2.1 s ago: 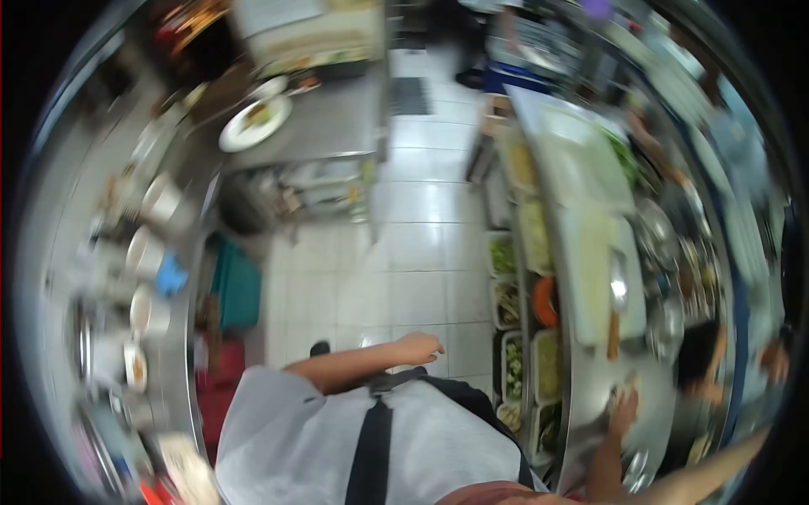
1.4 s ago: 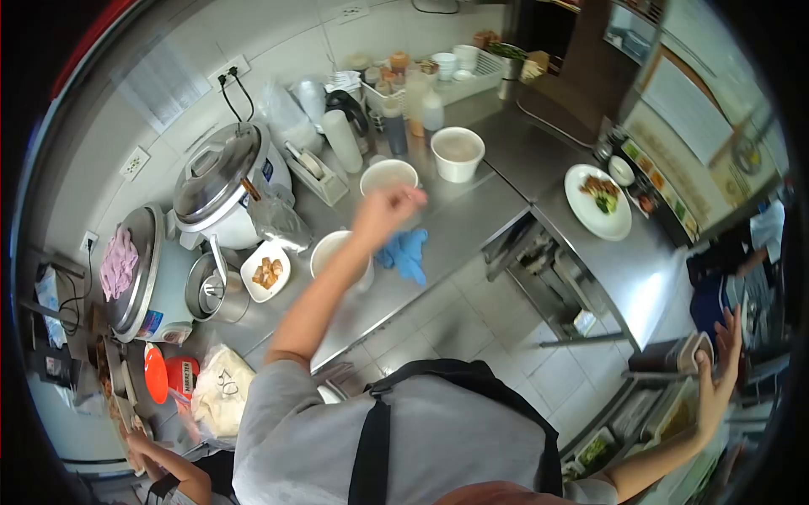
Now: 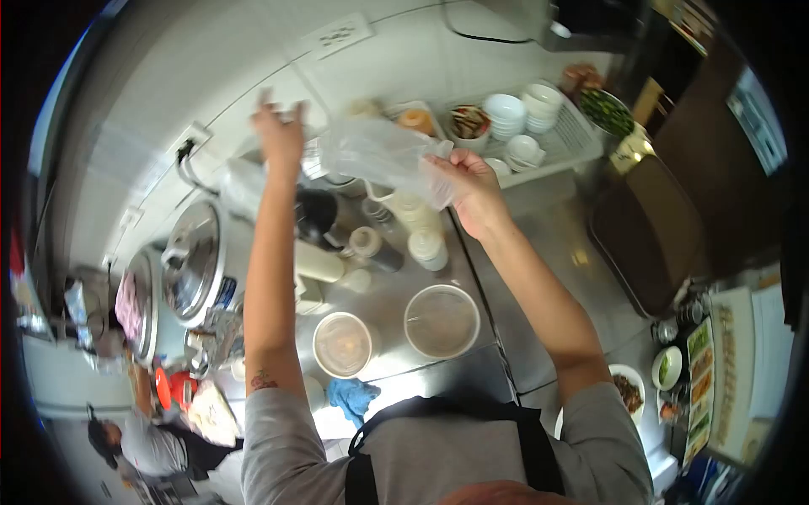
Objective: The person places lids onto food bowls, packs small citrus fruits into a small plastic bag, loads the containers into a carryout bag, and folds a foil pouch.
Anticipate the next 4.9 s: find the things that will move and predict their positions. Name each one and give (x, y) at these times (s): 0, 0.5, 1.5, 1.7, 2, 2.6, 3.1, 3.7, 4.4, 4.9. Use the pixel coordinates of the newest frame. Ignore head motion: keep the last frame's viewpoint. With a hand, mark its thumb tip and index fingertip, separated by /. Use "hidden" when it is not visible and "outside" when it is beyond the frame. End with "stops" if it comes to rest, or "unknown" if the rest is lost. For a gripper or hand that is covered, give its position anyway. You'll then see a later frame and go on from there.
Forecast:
small clear plastic bag: (386, 154) (550, 166) (579, 127) (572, 130) (572, 128) (577, 124) (565, 121) (568, 124) (581, 121) (596, 176)
handful of small green citrus fruits: hidden hidden (601, 104) (581, 114) (578, 119) (570, 132) (568, 132) (566, 133) (576, 160) (591, 214)
left hand: (290, 100)/(278, 95) (523, 163)/(524, 158) (570, 128)/(571, 112) (577, 127)/(573, 113) (567, 124)/(561, 110) (568, 132)/(560, 111) (560, 129)/(549, 108) (561, 134)/(550, 111) (582, 111)/(572, 86) (582, 167)/(555, 103)
right hand: (435, 160)/(451, 163) (572, 165)/(576, 162) (602, 88)/(597, 91) (580, 97)/(575, 101) (572, 95)/(566, 98) (596, 85)/(600, 81) (586, 95)/(580, 94) (594, 98)/(599, 100) (594, 83)/(583, 82) (618, 180)/(596, 115)

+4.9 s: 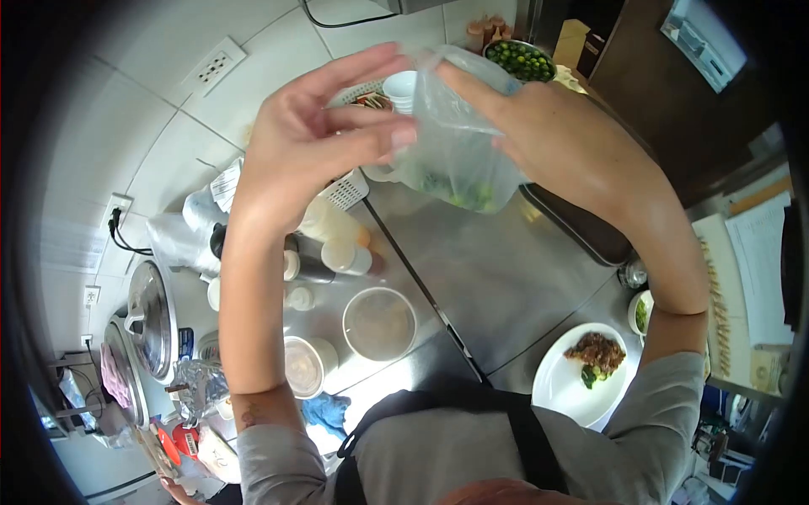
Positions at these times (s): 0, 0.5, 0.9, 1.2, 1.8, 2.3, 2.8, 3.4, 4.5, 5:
small clear plastic bag: (458, 145) (451, 357) (376, 462) (368, 453) (424, 431) (449, 392) (430, 397) (370, 383) stops
white printed order slip: hidden hidden hidden hidden hidden hidden hidden hidden outside (259, 433)
handful of small green citrus fruits: (465, 193) (425, 406) (373, 454) (397, 442) (429, 425) (455, 390) hidden hidden (383, 385) (383, 385)
left hand: (418, 146)/(392, 73) (414, 434)/(439, 424) outside/(360, 503) outside (401, 448)/(406, 444) (427, 415)/(425, 404) (408, 402)/(419, 395) (333, 424)/(322, 416) (286, 418)/(269, 395) (245, 448)/(243, 440)

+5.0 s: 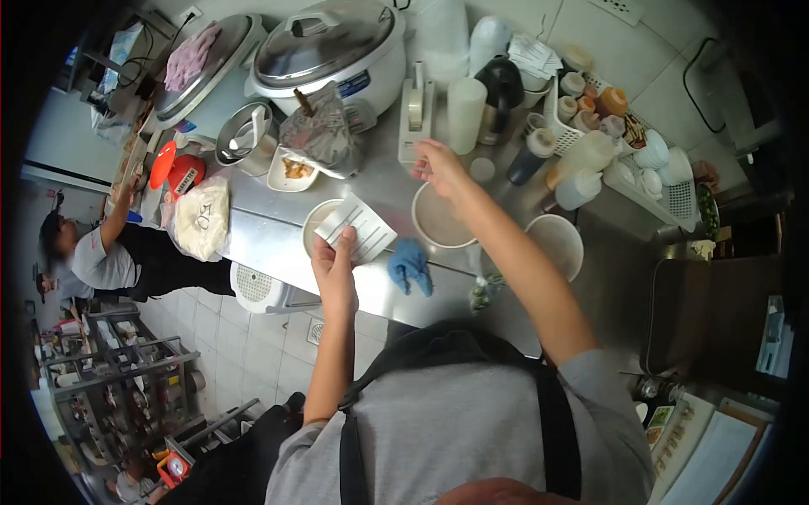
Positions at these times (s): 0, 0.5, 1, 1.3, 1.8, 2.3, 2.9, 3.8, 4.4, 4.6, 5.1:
white printed order slip: (358, 229) (300, 209) (293, 207) (291, 202) (309, 194) (396, 219) (454, 228) stops
left hand: (348, 228)/(345, 219) (292, 209)/(296, 202) (288, 205)/(293, 199) (286, 201)/(289, 195) (306, 193)/(311, 186) (396, 214)/(383, 169) (454, 238)/(445, 219) unknown
right hand: (415, 142)/(421, 141) (386, 137)/(400, 135) (398, 137)/(400, 137) (402, 145)/(402, 142) (351, 142)/(353, 140) (406, 192)/(409, 183) (463, 193)/(472, 185) (405, 276)/(407, 270) unknown

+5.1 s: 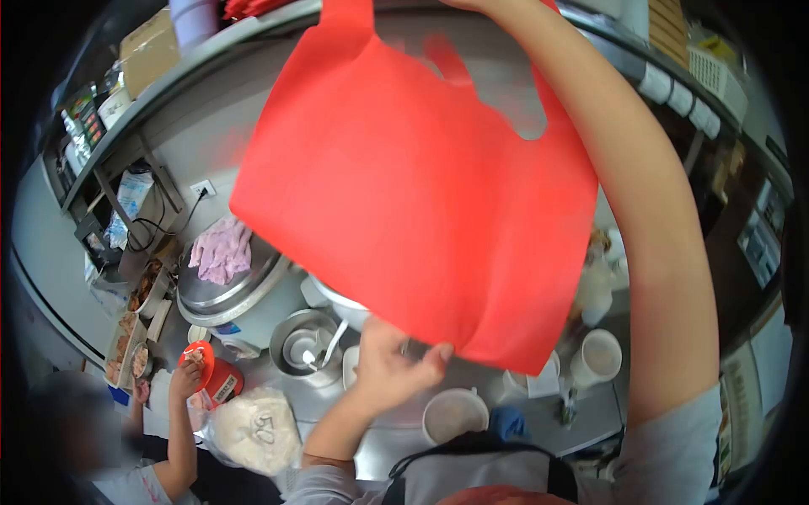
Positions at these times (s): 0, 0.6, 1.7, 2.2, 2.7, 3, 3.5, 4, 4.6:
large white lidded paper bowl: (598, 357) (598, 357) (598, 357) (598, 357) (598, 357) (598, 357) (598, 357) (598, 357) (623, 371)
red carryout bag: (417, 208) (522, 401) outside outside outside outside (606, 490) (628, 456) (616, 433)
left hand: (444, 335)/(443, 310) (477, 409)/(490, 391) (588, 496)/(586, 496) outside outside/(537, 500) outside (586, 494)/(600, 459) (595, 442)/(608, 430) (584, 415)/(586, 402)
right hand: outside (576, 366)/(545, 359) outside outside outside outside/(630, 498) (650, 471)/(656, 463) (675, 378)/(669, 372) (642, 380)/(633, 361)

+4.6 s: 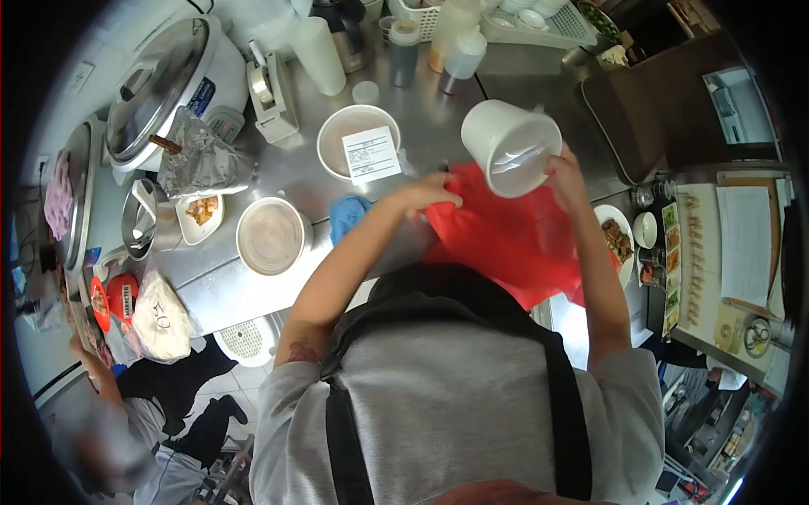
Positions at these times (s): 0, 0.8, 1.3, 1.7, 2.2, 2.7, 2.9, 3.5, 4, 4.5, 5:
small clear plastic bag: (431, 185) (431, 185) (431, 185) (431, 185) (431, 185) (431, 185) (431, 185) (431, 185) (431, 185) (431, 185) (384, 169)
white lidded paper bowl: (358, 143) (358, 143) (357, 142) (360, 133) (539, 166) (581, 187) (575, 166) (587, 179) (587, 179) hidden hidden
white lidded paper bowl: (272, 236) (272, 236) (272, 236) (272, 236) (272, 236) (272, 236) (272, 236) (281, 234) (527, 173) hidden hidden
red carryout bag: (512, 240) (533, 173) (520, 182) (522, 188) (531, 176) (550, 182) (533, 173) (541, 174) (509, 156) (546, 168) (521, 204)
white printed order slip: (370, 154) (370, 154) (370, 154) (368, 149) (574, 187) (603, 189) (603, 175) hidden hidden hidden hidden
handful of small green citrus fruits: (434, 192) (434, 192) (434, 192) (434, 192) (434, 192) (434, 192) (434, 192) (434, 192) (418, 189) (402, 186) (386, 183)
left hand: (454, 209)/(464, 187) (488, 214)/(476, 151) (467, 202)/(442, 156) (465, 207)/(455, 159) (486, 191)/(488, 107) (538, 213)/(529, 122) (495, 201)/(458, 145) (470, 234)/(471, 200) (441, 184)/(447, 122) (505, 181)/(533, 78) (450, 272)/(475, 234)
right hand: (545, 168)/(528, 136) (556, 163)/(551, 159) (372, 119)/(373, 123) (386, 126)/(380, 120) (579, 161)/(561, 141) (609, 165)/(605, 157) (610, 141)/(601, 136) (298, 215)/(294, 197) (551, 140)/(523, 122) (504, 146)/(490, 138) (392, 186)/(379, 177)

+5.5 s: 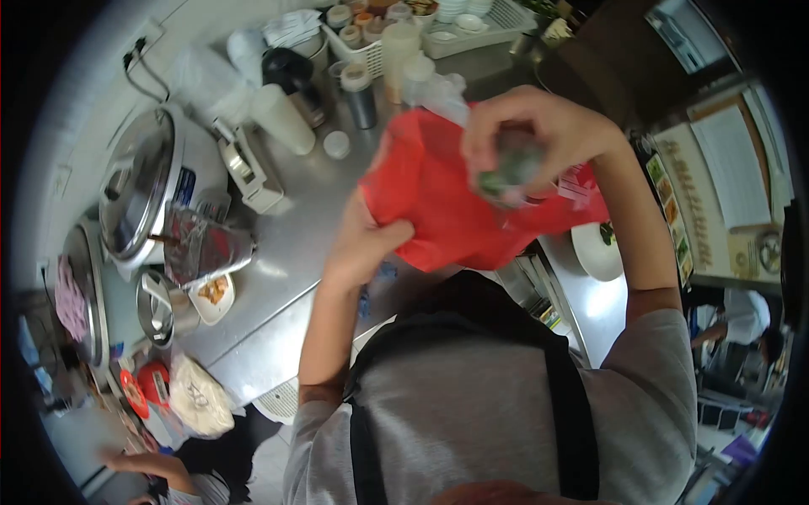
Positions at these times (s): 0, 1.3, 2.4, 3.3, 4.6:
red carryout bag: (468, 196) (638, 55) (630, 68) stops

